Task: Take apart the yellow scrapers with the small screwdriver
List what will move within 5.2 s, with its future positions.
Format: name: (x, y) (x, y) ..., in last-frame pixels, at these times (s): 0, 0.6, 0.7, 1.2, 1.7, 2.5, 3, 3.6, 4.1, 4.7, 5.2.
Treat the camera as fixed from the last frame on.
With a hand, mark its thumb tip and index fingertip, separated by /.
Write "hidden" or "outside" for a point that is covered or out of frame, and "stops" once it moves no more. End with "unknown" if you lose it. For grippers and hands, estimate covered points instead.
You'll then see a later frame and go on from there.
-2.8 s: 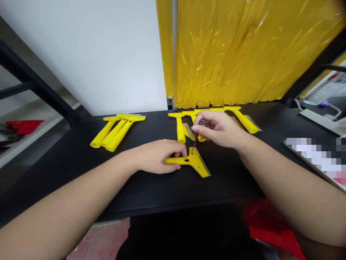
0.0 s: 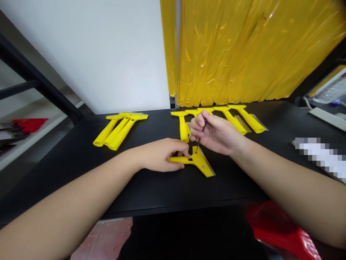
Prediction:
right hand: (200, 109)/(204, 125) (205, 107)/(204, 121) (203, 111)/(205, 121) (203, 114)/(205, 124) (202, 117)/(202, 123) (203, 108)/(203, 122) (201, 112)/(200, 122) (201, 115)/(203, 131) (200, 111)/(204, 131) (203, 113)/(201, 126) (203, 111)/(201, 123)

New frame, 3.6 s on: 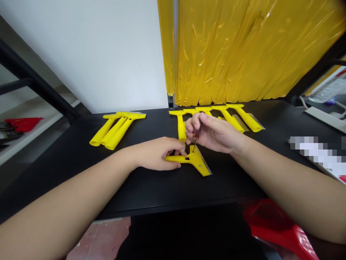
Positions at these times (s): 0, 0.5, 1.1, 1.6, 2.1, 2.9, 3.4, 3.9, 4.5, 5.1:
small screwdriver: (197, 134) (199, 133) (198, 133) (198, 133) (210, 130) (206, 144) (208, 149) (205, 155) (207, 151) (210, 145)
metal scraper blade: (204, 160) (204, 161) (204, 161) (204, 161) (204, 161) (207, 168) (208, 170) (206, 167) stops
right hand: (198, 114)/(200, 130) (197, 110)/(201, 130) (200, 112)/(198, 125) (200, 110)/(198, 122) (212, 94)/(211, 127) (207, 125)/(209, 141) (214, 144)/(212, 144) (211, 157)/(211, 148) (212, 138)/(211, 150) (210, 127)/(216, 157)

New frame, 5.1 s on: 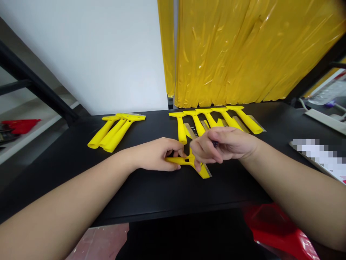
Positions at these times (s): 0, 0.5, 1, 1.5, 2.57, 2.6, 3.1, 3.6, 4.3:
small screwdriver: (212, 148) (212, 149) (212, 148) (211, 149) (207, 146) (206, 148) (209, 152) (211, 148) (220, 116)
metal scraper blade: (208, 170) (209, 170) (209, 172) (209, 172) (207, 170) (208, 170) (208, 171) (208, 171) (203, 161)
right hand: (212, 129)/(218, 161) (211, 126)/(208, 160) (213, 125)/(209, 155) (212, 129)/(201, 154) (210, 137)/(210, 146) (211, 136)/(210, 149) (212, 135)/(212, 152) (209, 131)/(212, 153) (222, 112)/(216, 122)

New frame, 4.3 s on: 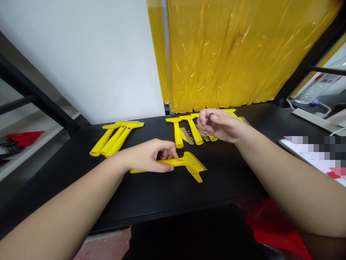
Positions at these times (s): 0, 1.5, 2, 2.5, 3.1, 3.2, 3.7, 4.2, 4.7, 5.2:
yellow scraper handle: (172, 162) (156, 165) (156, 163) (141, 163) (115, 183) (113, 181) (103, 184) stops
small screwdriver: (209, 121) (193, 145) (200, 134) (217, 130) (208, 143) (207, 147) (204, 148) (225, 153) (214, 169) (182, 165)
yellow clamp plate: (196, 176) (196, 176) (196, 176) (196, 176) (196, 176) (196, 176) (196, 176) (194, 170) (182, 170) (164, 164)
metal scraper blade: (198, 162) (177, 170) (183, 162) (208, 161) (211, 171) (211, 173) (225, 182) (225, 182) (201, 176) (172, 165)
left hand: (174, 170)/(175, 163) (158, 171)/(164, 166) (158, 169)/(163, 163) (153, 163)/(157, 152) (129, 178)/(128, 172) (124, 176)/(125, 170) (167, 178)/(166, 160) (189, 178)/(190, 155) (185, 178)/(186, 162) (165, 168)/(167, 148)
right hand: (210, 117)/(207, 126) (180, 156)/(182, 147) (184, 148)/(189, 142) (206, 146)/(202, 144) (205, 156)/(205, 157) (204, 159)/(203, 159) (202, 159)/(201, 157) (222, 171)/(217, 165) (208, 179)/(203, 174) (177, 167)/(179, 166)

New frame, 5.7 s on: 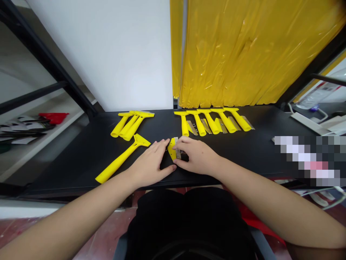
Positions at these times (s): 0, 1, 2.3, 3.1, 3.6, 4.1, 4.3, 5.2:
small screwdriver: (184, 155) (185, 153) hidden (207, 145) (206, 144) (205, 112) stops
yellow clamp plate: (172, 149) (172, 145) (179, 166) (172, 144) (172, 134) (173, 127) (176, 128) (174, 124)
metal scraper blade: (178, 148) (177, 145) (177, 145) (176, 133) (177, 127) (179, 126) (181, 126) (182, 120)
small silver screw: (179, 153) (179, 153) (179, 153) (172, 140) hidden hidden hidden (177, 135)
small silver screw: (178, 144) (178, 144) (178, 144) (170, 140) hidden hidden hidden hidden
left hand: (175, 165)/(170, 141) (174, 155)/(174, 147) (170, 166)/(171, 164) (162, 144)/(164, 149) (169, 136)/(168, 135) (175, 133)/(175, 126) (181, 132)/(180, 124) (153, 136)/(154, 126)
right hand: (176, 160)/(173, 151) (184, 158)/(176, 154) (190, 166)/(182, 164) (180, 148)/(174, 145) (178, 145)/(172, 139) (199, 113)/(197, 114) (199, 114)/(198, 114) (198, 119)/(198, 118)

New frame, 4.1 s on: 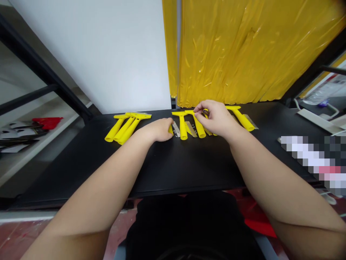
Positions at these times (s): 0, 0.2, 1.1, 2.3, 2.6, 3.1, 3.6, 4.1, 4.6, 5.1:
yellow scraper handle: (116, 166) (116, 166) (116, 166) (157, 130) (163, 128) (166, 126) (158, 128) (154, 118) (157, 126) (164, 127)
small screwdriver: (204, 113) (206, 112) (206, 115) hidden hidden hidden (178, 131) (191, 126) (191, 129) (187, 136)
left hand: (173, 135)/(173, 127) (179, 135)/(178, 126) (149, 140)/(151, 129) (161, 127)/(162, 122) (166, 122)/(165, 117) (166, 124)/(163, 119) (161, 128)/(162, 120) (159, 120)/(157, 115) (160, 126)/(160, 121) (165, 126)/(165, 120)
right hand: (197, 115)/(195, 115) (198, 115)/(197, 115) (197, 121)/(197, 120) (174, 138)/(175, 142) (175, 137)/(175, 141) (176, 132)/(175, 135) (179, 131)/(180, 132) (186, 128)/(187, 129) (185, 131)/(187, 132) (183, 139)/(182, 134)

